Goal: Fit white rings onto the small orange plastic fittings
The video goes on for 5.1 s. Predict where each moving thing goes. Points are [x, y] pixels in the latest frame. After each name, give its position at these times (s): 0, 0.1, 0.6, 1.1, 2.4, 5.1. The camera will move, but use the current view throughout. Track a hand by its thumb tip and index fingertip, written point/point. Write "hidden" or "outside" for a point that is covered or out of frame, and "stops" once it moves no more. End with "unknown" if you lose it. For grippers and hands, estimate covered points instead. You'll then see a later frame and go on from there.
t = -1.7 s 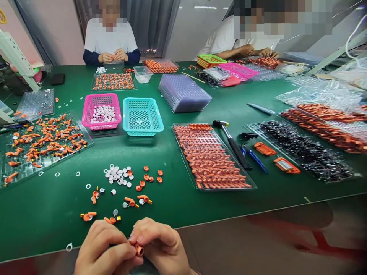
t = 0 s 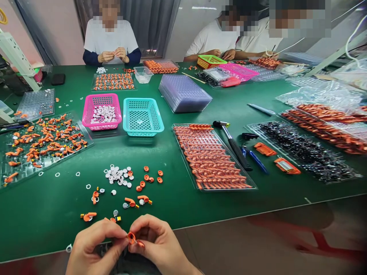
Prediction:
small orange plastic fitting: [134, 240] [135, 238] [135, 242] [135, 244] [138, 249] [133, 243]
left hand: [125, 238]/[127, 242] [127, 240]/[129, 245] [131, 242]/[129, 243] [130, 245]/[130, 247] [131, 245]/[138, 243] [134, 252]/[134, 272]
right hand: [126, 264]/[133, 236] [127, 260]/[135, 234] [128, 256]/[134, 236] [132, 253]/[137, 237] [135, 252]/[136, 242] [139, 250]/[138, 247]

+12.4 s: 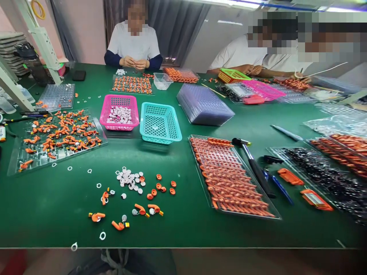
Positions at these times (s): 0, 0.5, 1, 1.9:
small orange plastic fitting: hidden [150, 246] [143, 222] [146, 223]

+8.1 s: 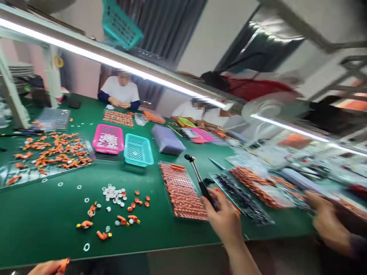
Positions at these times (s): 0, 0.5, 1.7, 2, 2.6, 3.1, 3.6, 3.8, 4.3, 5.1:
small orange plastic fitting: [76, 264] [115, 246] [127, 256] [131, 256] [130, 258] [128, 258] [125, 251] [124, 253] stops
right hand: [203, 196]/[205, 191] [200, 174]/[200, 176] [130, 261]/[129, 254] [134, 252]/[131, 253] [130, 267]/[131, 259] [130, 265]/[125, 252] [131, 261]/[126, 258] [130, 264]/[126, 262] [130, 266]/[127, 266] [127, 265]/[126, 265]

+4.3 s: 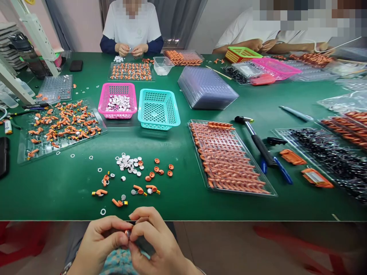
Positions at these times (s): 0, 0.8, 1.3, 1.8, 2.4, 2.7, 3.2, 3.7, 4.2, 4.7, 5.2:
right hand: [137, 241]/[131, 244] [133, 240]/[129, 243] [133, 240]/[129, 245] [135, 238]/[137, 246] [135, 240]/[139, 246] [135, 240]/[140, 247] [134, 240]/[140, 249] [135, 238]/[140, 249] [135, 243]/[139, 240] [136, 237]/[131, 224] [136, 231]/[132, 227]

